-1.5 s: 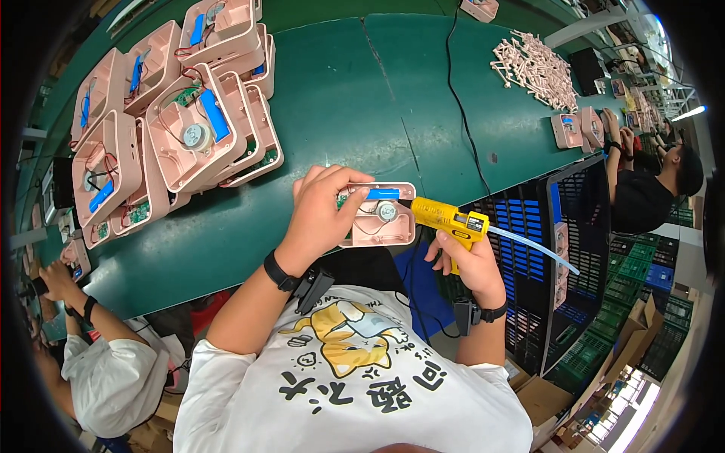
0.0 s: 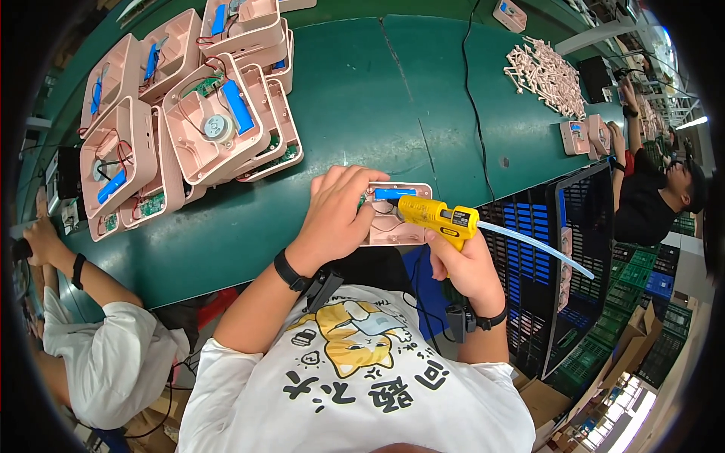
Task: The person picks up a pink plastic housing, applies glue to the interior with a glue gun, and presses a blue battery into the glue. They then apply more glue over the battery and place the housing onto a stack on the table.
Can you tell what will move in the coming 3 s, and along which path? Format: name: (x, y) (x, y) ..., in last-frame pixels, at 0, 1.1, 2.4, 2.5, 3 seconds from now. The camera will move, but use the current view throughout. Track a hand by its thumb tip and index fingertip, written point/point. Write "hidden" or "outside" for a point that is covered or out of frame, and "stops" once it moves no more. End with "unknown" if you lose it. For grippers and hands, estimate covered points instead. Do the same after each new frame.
yellow glue gun: (439, 219) (511, 163) (518, 155) (518, 158) (510, 162)
pink housing with blue battery: (394, 214) (539, 7) stops
pink housing with blue battery: hidden outside (388, 198) (378, 205) (353, 214)
left hand: (363, 207)/(383, 180) (376, 21)/outside (341, 208)/(344, 200) (335, 211)/(337, 203) (341, 198)/(336, 189)
right hand: (427, 235)/(420, 229) (503, 164)/(489, 162) (506, 156)/(489, 151) (509, 157)/(491, 152) (505, 164)/(491, 153)

